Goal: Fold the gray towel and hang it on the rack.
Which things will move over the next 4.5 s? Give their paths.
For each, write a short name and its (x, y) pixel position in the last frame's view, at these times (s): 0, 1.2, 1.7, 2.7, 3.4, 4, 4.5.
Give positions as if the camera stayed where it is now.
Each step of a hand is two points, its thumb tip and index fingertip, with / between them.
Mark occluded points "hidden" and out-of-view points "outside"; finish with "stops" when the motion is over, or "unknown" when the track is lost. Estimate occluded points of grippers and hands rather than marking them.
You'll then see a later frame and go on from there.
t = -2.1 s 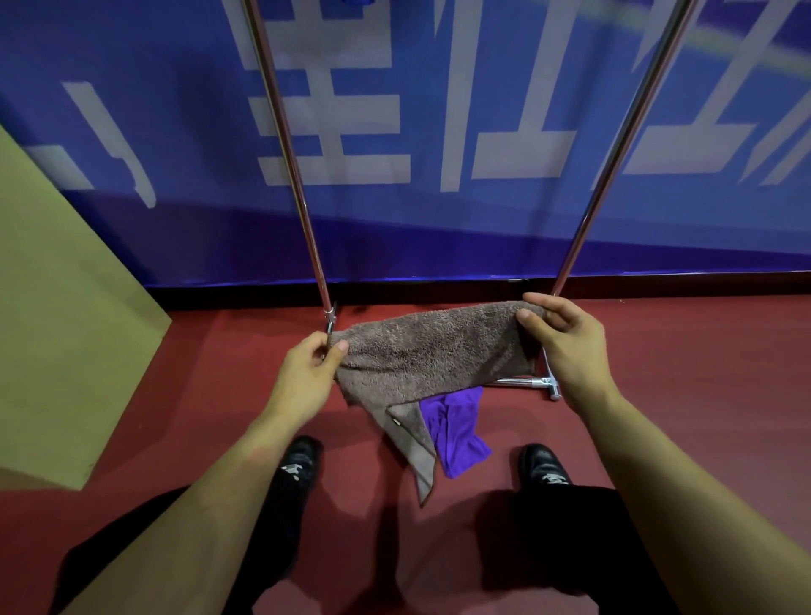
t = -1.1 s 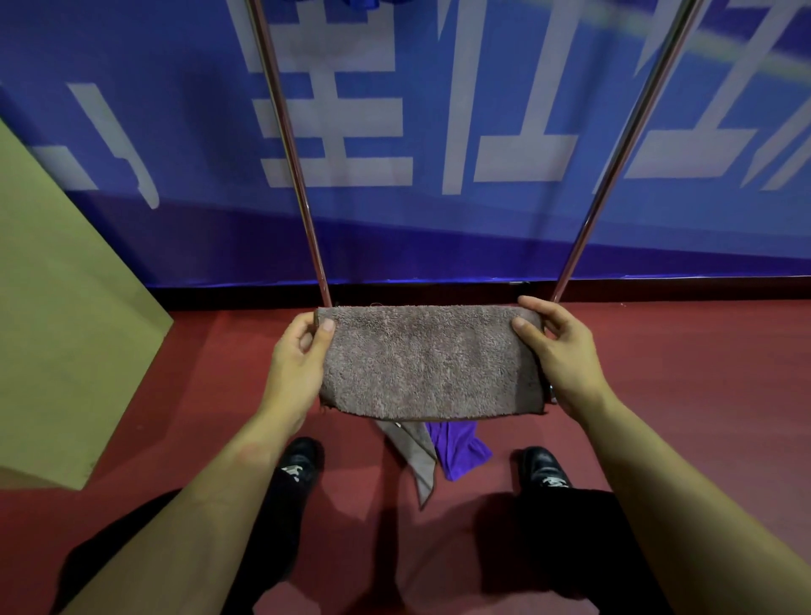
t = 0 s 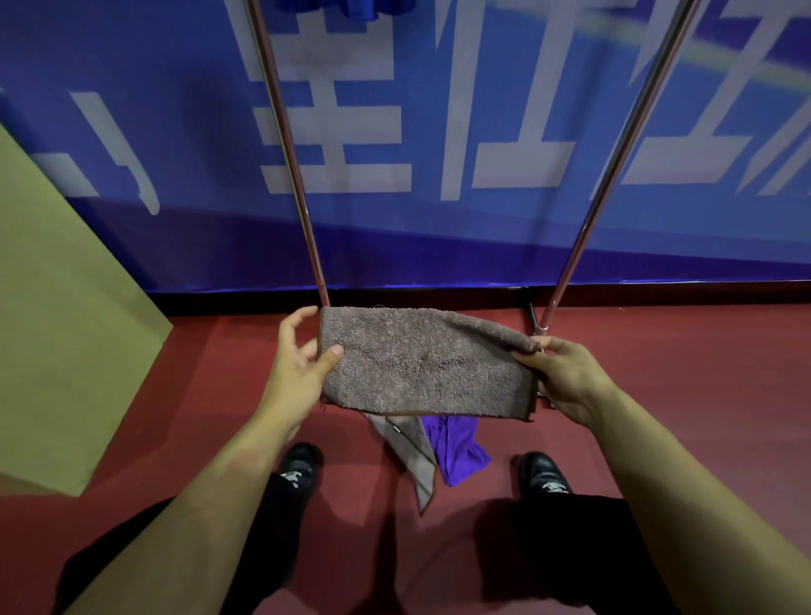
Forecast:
gray towel: (426, 363) (423, 358) (429, 351) (424, 359) (398, 406) (415, 451) (400, 458)
left hand: (340, 351)/(318, 314) (326, 333)/(319, 324) (329, 329)/(330, 325) (345, 347)/(315, 325) (378, 368)/(368, 348) (420, 408)/(416, 385) (378, 362)/(367, 348)
right hand: (512, 357)/(513, 349) (514, 339)/(506, 328) (533, 315)/(523, 306) (500, 344)/(524, 320) (493, 407)/(495, 377) (410, 432)/(405, 405) (400, 458)/(406, 458)

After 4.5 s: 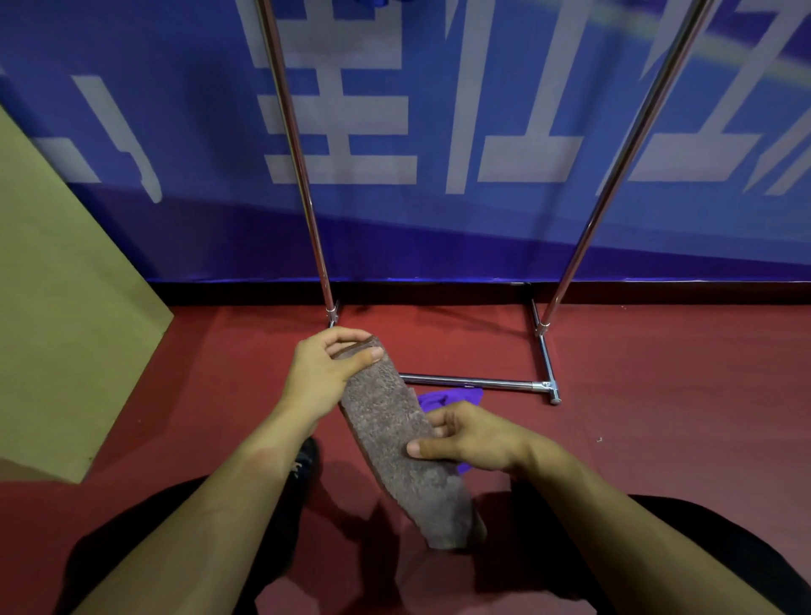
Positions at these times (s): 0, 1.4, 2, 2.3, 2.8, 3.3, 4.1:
gray towel: (403, 450) (403, 398) (415, 403) (431, 408) (430, 386) (421, 381) (544, 88)
left hand: (382, 354)/(371, 340) (406, 364)/(410, 359) (406, 358)/(420, 357) (405, 358)/(395, 354) (433, 378)/(432, 349) (413, 394)/(428, 376) (477, 153)/(499, 104)
right hand: (403, 450)/(408, 451) (421, 387)/(444, 362) (414, 391)/(425, 370) (429, 373)/(445, 379) (443, 359)/(423, 379) (418, 392)/(405, 384) (566, 141)/(546, 124)

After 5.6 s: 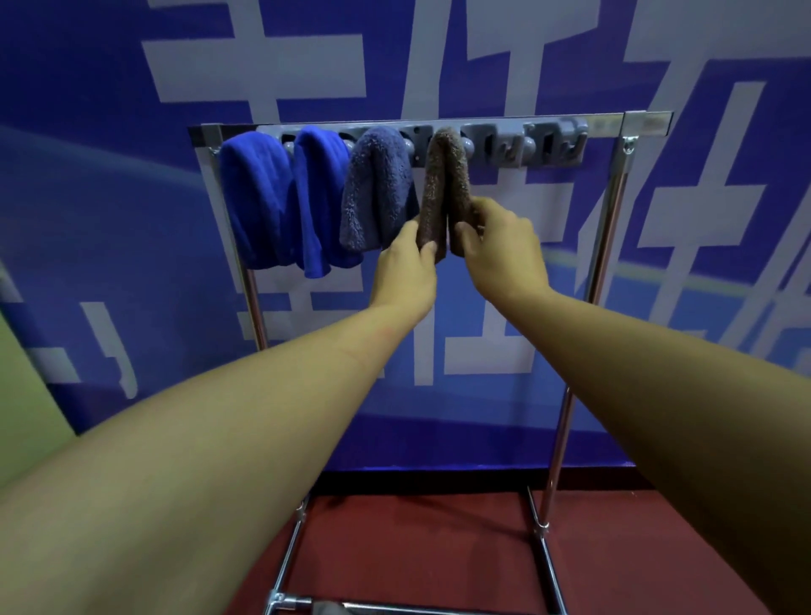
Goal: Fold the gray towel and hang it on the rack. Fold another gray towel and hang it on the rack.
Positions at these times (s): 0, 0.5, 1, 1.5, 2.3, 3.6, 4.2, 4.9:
gray towel: (329, 609) (329, 609) (329, 609) (329, 609) (337, 597) outside outside outside
left hand: (428, 241)/(431, 220) (407, 477)/(402, 449) outside outside outside outside (281, 609)/(298, 588) (252, 577)/(269, 587)
right hand: (466, 223)/(461, 208) (435, 455)/(447, 411) outside outside outside outside outside outside/(407, 612)

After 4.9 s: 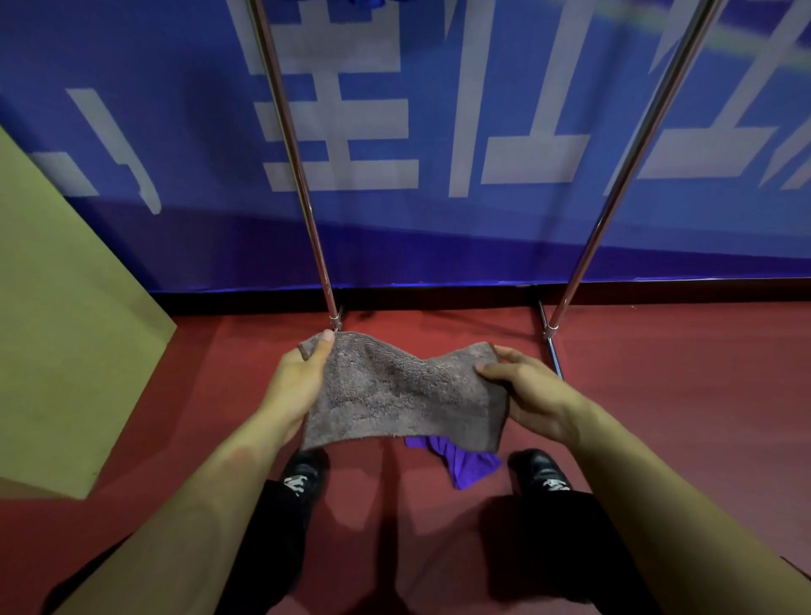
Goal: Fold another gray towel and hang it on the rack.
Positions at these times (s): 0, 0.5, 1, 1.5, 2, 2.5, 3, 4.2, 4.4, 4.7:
gray towel: (403, 394) (419, 370) (433, 346) (433, 337) (434, 349) (434, 354) (434, 364) (431, 374) (434, 381) (435, 353)
left hand: (334, 329)/(346, 341) (337, 336)/(343, 341) (337, 320)/(344, 322) (342, 326)/(342, 316) (341, 321)/(344, 316) (359, 346)/(343, 304) (349, 339)/(330, 300) (351, 359)/(342, 349) (357, 362)/(338, 343) (342, 334)/(337, 323)
right hand: (475, 367)/(466, 356) (503, 339)/(518, 319) (527, 314)/(530, 304) (528, 317)/(536, 297) (530, 315)/(538, 291) (505, 354)/(526, 299) (509, 347)/(528, 297) (508, 360)/(518, 352) (512, 350)/(521, 342) (531, 319)/(530, 320)

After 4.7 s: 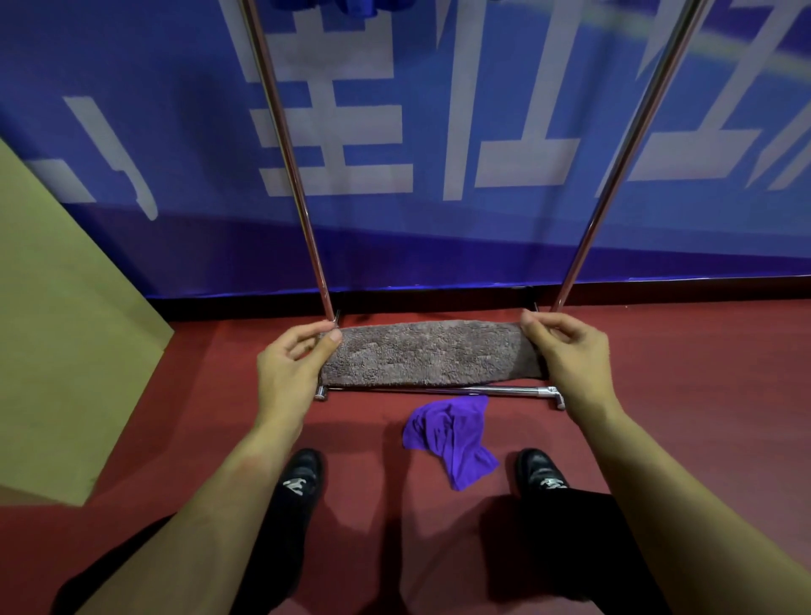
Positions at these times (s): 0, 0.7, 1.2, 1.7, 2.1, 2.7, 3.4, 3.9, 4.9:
gray towel: (431, 354) (430, 354) (425, 385) (386, 437) (412, 446) (425, 428) (422, 427) (417, 416) (429, 391)
left hand: (339, 336)/(334, 325) (344, 345)/(325, 325) (365, 358)/(354, 338) (404, 396)/(405, 377) (415, 385)/(412, 363) (402, 359)/(446, 382) (433, 386)/(435, 386) (417, 370)/(425, 374) (437, 387)/(437, 387)
right hand: (524, 319)/(523, 320) (502, 338)/(519, 316) (502, 373)/(523, 342) (437, 414)/(441, 370) (416, 442)/(408, 428) (434, 381)/(424, 382) (448, 359)/(465, 390) (409, 409)/(419, 381) (445, 364)/(438, 389)

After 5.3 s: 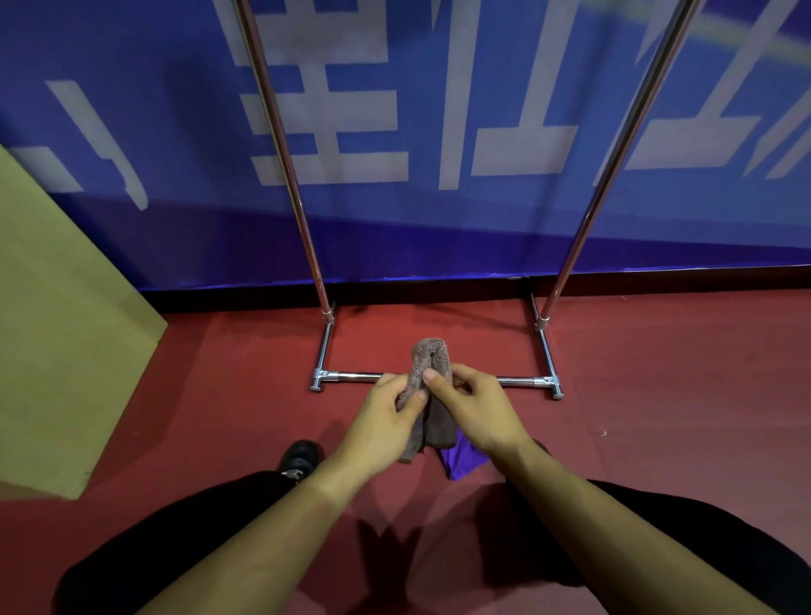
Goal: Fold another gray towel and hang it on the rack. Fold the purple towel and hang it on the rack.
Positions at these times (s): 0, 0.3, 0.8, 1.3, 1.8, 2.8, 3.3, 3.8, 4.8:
gray towel: (430, 387) (439, 337) outside outside outside outside hidden hidden hidden
purple towel: (464, 457) (464, 457) (464, 457) (464, 457) (464, 457) (464, 457) (464, 457) (453, 413) (444, 384)
left hand: (422, 389)/(433, 387) (416, 358)/(429, 350) (527, 50)/(525, 8) outside outside (538, 158)/(540, 160) (441, 341)/(439, 335) (426, 403)/(412, 397) (425, 399)/(427, 378)
right hand: (427, 372)/(429, 394) (454, 348)/(456, 366) (659, 28)/(632, 45) outside outside (575, 139)/(574, 121) (478, 345)/(480, 333) (471, 419)/(485, 415) (477, 362)/(469, 383)

